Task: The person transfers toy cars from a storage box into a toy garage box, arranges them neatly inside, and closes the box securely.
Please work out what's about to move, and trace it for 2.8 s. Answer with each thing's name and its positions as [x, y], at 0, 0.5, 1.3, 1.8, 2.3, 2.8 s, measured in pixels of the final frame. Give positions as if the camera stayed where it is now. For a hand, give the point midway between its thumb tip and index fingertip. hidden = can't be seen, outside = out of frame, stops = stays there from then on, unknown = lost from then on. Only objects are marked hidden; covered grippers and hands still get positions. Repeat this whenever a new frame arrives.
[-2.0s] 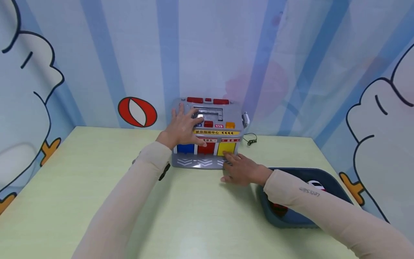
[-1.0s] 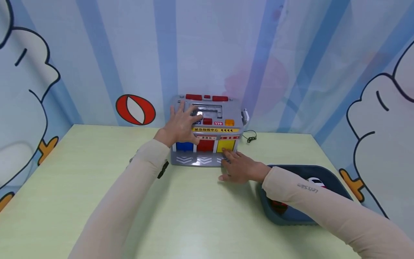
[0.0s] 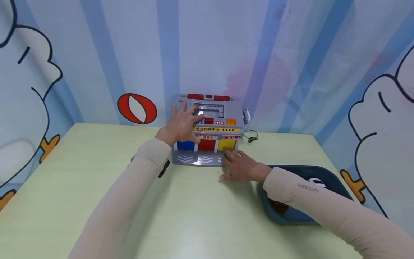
right hand: [220, 165] [220, 163] [240, 136] [230, 122] unknown

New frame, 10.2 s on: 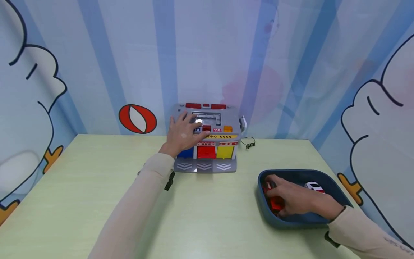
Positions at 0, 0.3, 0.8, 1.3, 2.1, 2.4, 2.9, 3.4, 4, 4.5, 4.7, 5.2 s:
red toy fire truck: [275, 198] [278, 197] [281, 189] [267, 183] [239, 184] [232, 185] [221, 188] [212, 187] [206, 183] [204, 179] [202, 178] [202, 175]
right hand: [265, 203] [268, 202] [270, 195] [257, 189] [234, 190] [227, 191] [218, 194] [210, 193] [204, 188] [201, 183] [200, 180] [202, 175]

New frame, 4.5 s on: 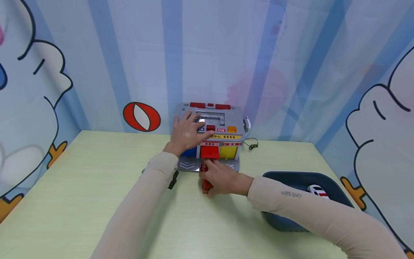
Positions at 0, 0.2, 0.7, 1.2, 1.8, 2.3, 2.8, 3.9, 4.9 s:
red toy fire truck: [206, 178] [205, 178] [205, 174] [206, 172] [206, 172] [206, 171] [205, 169] stops
right hand: [203, 183] [202, 180] [205, 175] [209, 172] [209, 174] [210, 178] [207, 185] [209, 184] [207, 174]

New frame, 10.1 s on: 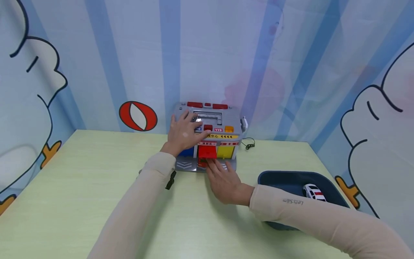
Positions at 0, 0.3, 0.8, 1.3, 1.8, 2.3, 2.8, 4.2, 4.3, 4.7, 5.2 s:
right hand: [207, 173] [207, 171] [205, 169] [205, 169] [203, 172] [197, 176] [201, 166] [198, 170] stops

